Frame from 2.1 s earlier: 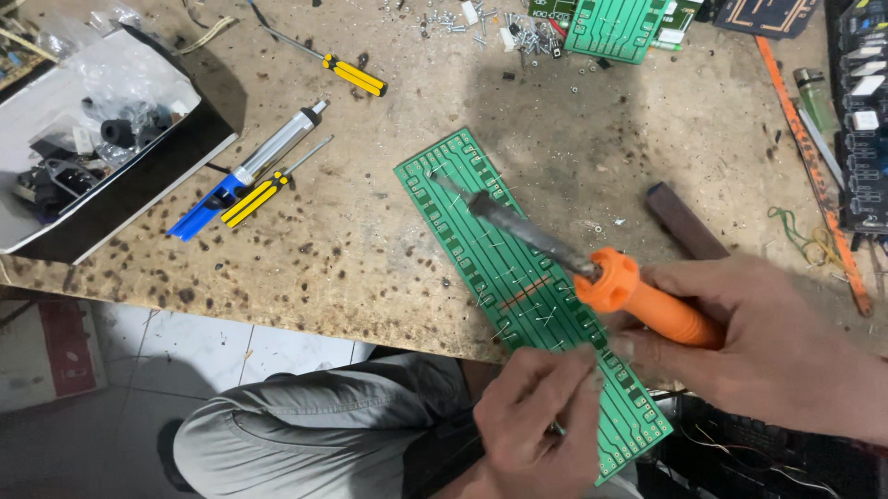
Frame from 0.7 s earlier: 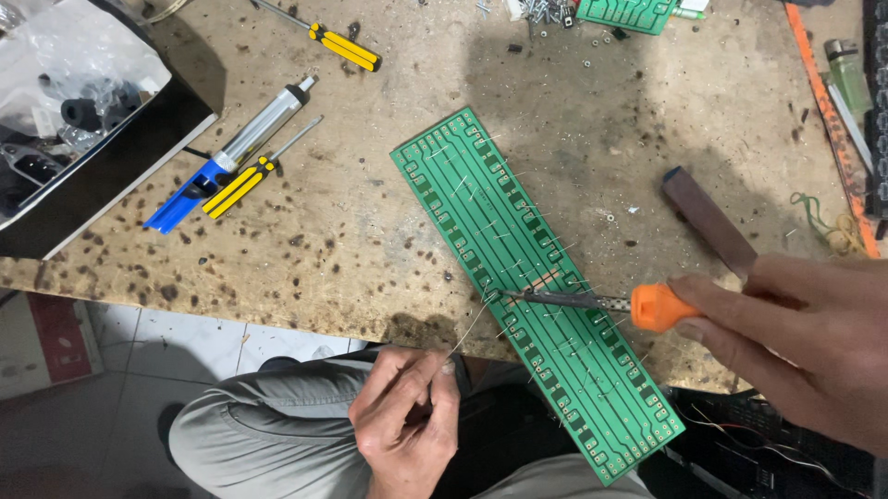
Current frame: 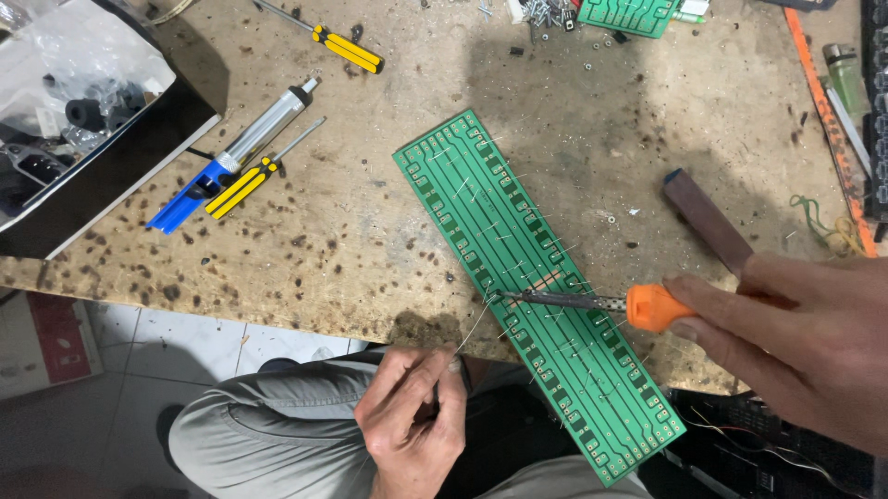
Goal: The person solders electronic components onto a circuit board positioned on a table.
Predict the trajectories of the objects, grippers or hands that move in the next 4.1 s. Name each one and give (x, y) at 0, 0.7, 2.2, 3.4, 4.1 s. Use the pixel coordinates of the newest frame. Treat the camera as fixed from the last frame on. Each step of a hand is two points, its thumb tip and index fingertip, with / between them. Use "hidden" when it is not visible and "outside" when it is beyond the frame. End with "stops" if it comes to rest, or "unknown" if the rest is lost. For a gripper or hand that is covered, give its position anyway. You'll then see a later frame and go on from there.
orange-handled soldering iron: (638, 306) (642, 305) (623, 275) (605, 260) (602, 259)
thin solder wire: (469, 335) (471, 336) (430, 320) (442, 299) (443, 296)
left hand: (447, 353)/(453, 345) (448, 356)/(455, 351) (415, 328)/(423, 320) (425, 312)/(433, 310) (423, 311)/(434, 311)
right hand: (693, 325)/(669, 275) (705, 322)/(679, 282) (684, 302)/(658, 258) (651, 281)/(635, 238) (651, 279)/(632, 229)

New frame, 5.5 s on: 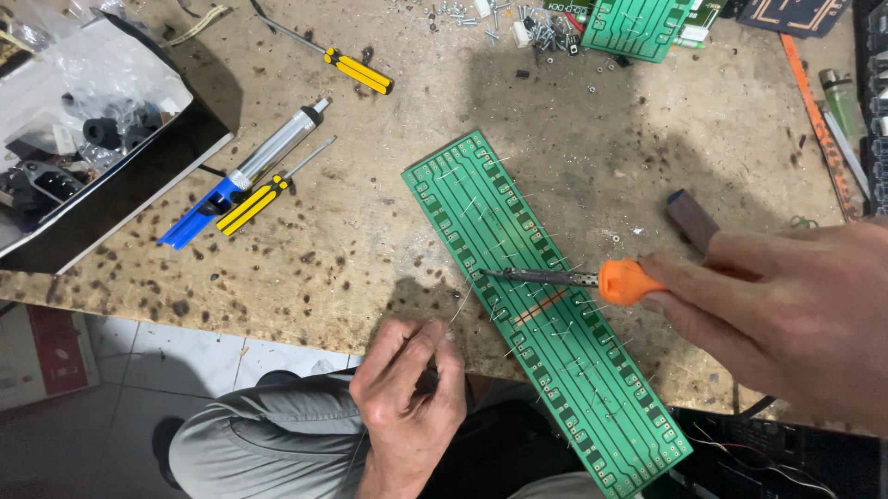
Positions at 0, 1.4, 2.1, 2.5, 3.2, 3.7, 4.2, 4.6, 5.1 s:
orange-handled soldering iron: (610, 281) (600, 267) (599, 265) (599, 265) (680, 236) (726, 376) (800, 316) (809, 226) outside
long green circuit board: (541, 308) (541, 308) (541, 308) (541, 308) (541, 308) (543, 312) (573, 305) (606, 317) (610, 323)
thin solder wire: (457, 315) (439, 292) (442, 287) (445, 286) (364, 266) (407, 176) (370, 226) (399, 351) (397, 365)
left hand: (436, 330)/(448, 329) (429, 301)/(439, 298) (435, 294)/(445, 291) (437, 296)/(448, 287) (381, 265)/(386, 256) (406, 194)/(421, 183) (381, 243)/(387, 257) (399, 375)/(399, 344) (370, 430)/(390, 387)
right hand: (661, 312)/(642, 260) (650, 292)/(630, 243) (648, 294)/(629, 236) (647, 290)/(630, 237) (730, 273)/(718, 215) (702, 432)/(696, 430) (748, 377)/(741, 360) (782, 297)/(811, 303) (815, 340)/(799, 331)

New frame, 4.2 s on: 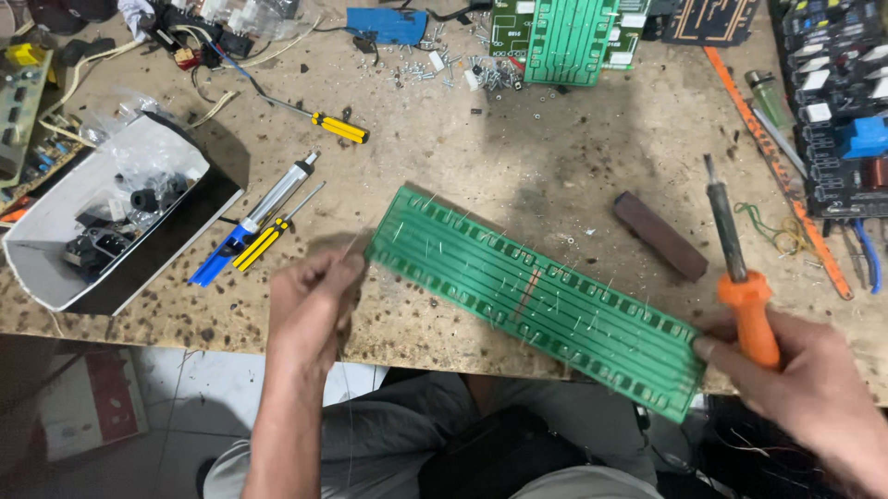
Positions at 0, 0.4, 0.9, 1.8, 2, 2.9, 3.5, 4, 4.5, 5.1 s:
orange-handled soldering iron: (741, 286) (736, 205) (795, 220) (757, 322) (773, 309) (629, 299) (622, 299) (620, 304) (619, 306) (613, 305)
long green circuit board: (530, 297) (560, 304) (562, 307) (554, 308) stops
thin solder wire: (350, 247) (386, 352) (400, 374) (570, 411) (473, 336) (474, 311) (475, 309) (475, 306) (468, 307) (466, 305)
left hand: (360, 260)/(366, 271) (385, 370)/(387, 346) (377, 434)/(396, 395) (454, 444)/(448, 441) (435, 380)/(446, 373) (443, 340)/(457, 322) (448, 336)/(457, 317) (447, 335)/(458, 318) (433, 334)/(447, 320) (434, 333)/(447, 317)
right hand: (704, 347)/(698, 333) (725, 271)/(751, 273) (740, 302)/(729, 296) (705, 388)/(694, 359) (808, 346)/(783, 282) (668, 332)/(658, 280) (657, 329)/(647, 281) (656, 332)/(649, 288) (655, 335)/(649, 289) (651, 338)/(644, 290)

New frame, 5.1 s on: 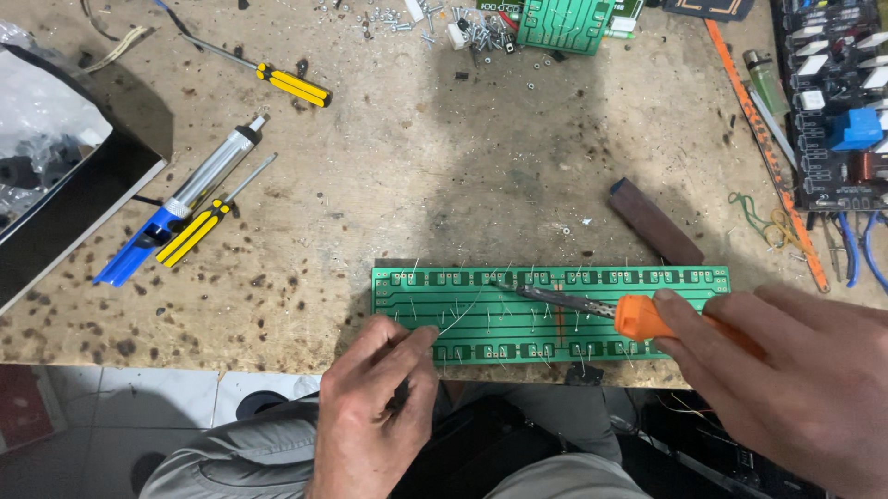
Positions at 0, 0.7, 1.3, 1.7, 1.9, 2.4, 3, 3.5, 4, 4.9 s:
orange-handled soldering iron: (626, 315) (619, 313) (619, 314) (615, 315) (617, 316) (653, 322) (637, 319) (637, 311) (637, 287) (643, 282)
left hand: (423, 349)/(440, 331) (423, 347)/(444, 328) (429, 341)/(445, 320) (419, 341)/(440, 324) (408, 349)/(426, 330) (439, 358)/(454, 340) (447, 353)/(464, 334) (449, 349)/(466, 332) (450, 347)/(469, 328) (438, 339)/(456, 316)
right hand: (667, 352)/(665, 300) (659, 346)/(655, 295) (660, 346)/(650, 296) (659, 344)/(656, 301) (661, 351)/(653, 302) (695, 357)/(688, 301) (683, 357)/(669, 298) (694, 357)/(668, 291) (687, 310)/(662, 262) (699, 309)/(673, 254)

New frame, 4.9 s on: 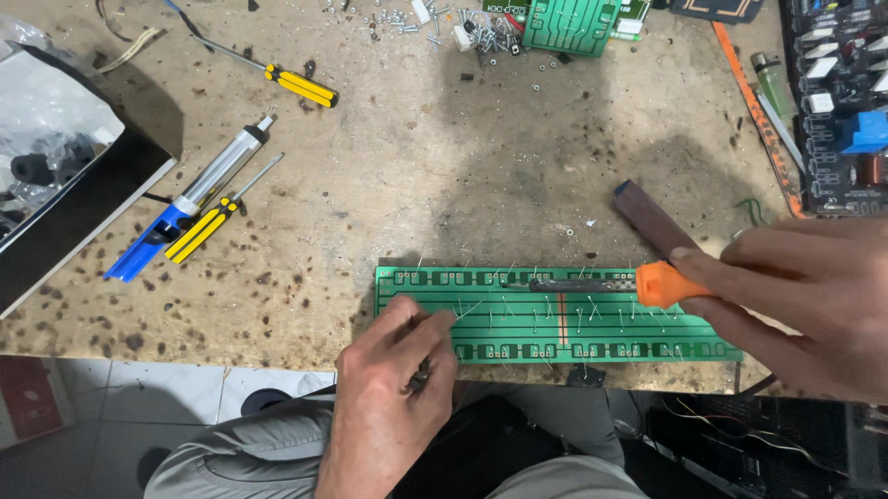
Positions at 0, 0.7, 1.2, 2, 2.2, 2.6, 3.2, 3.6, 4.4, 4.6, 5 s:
orange-handled soldering iron: (647, 284) (625, 283) (621, 287) (644, 301) (638, 314) (625, 310) (624, 312) (617, 316) (617, 314) (631, 305) (622, 312)
thin solder wire: (470, 308) (469, 298) (461, 300) (462, 336) (468, 336) (468, 329) (472, 325) (475, 321) (480, 315) (469, 316) (482, 317)
left hand: (440, 337)/(458, 315) (439, 327)/(459, 311) (432, 327)/(451, 309) (435, 361)/(452, 346) (436, 366)/(454, 347) (442, 352)/(457, 340) (446, 349)/(461, 332) (447, 345)/(464, 329) (444, 339)/(465, 323) (438, 339)/(456, 321) (449, 341)/(470, 324)
right hand: (703, 312)/(676, 256) (677, 317)/(657, 261) (670, 322)/(656, 266) (703, 332)/(680, 271) (697, 347)/(672, 287) (676, 340)/(658, 287) (678, 347)/(659, 283) (664, 347)/(662, 288) (666, 344)/(672, 287) (683, 335)/(680, 274) (681, 353)/(670, 281)

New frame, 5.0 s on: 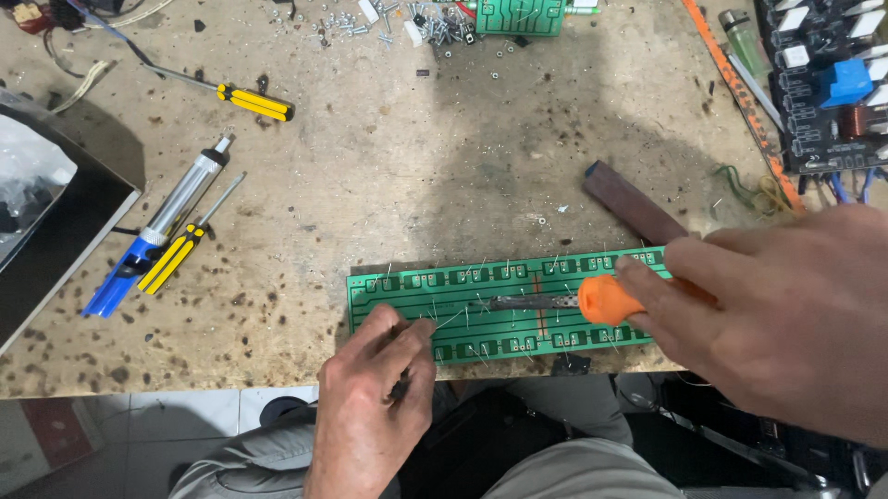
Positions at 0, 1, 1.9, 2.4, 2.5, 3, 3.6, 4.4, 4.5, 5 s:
orange-handled soldering iron: (590, 299) (610, 320) (620, 357) (619, 360) (618, 362) (619, 360) (611, 381) (615, 367) (614, 366) (610, 360)
thin solder wire: (450, 319) (464, 327) (467, 327) (465, 328) (466, 330) (464, 330) (464, 328) (470, 323) stops
left hand: (418, 346)/(437, 328) (442, 352)/(455, 347) (437, 355)/(454, 346) (440, 356)/(455, 343) (442, 356)/(455, 343) (443, 352)/(453, 348) (442, 350)/(455, 347) (447, 345)/(454, 354) stops
right hand: (651, 336)/(634, 264) (677, 353)/(642, 285) (664, 407)/(648, 344) (663, 402)/(650, 343) (663, 404)/(649, 345) (665, 402)/(649, 346) (679, 450)/(639, 407) (672, 412)/(651, 349) (678, 410)/(653, 348) (678, 449)/(649, 333)

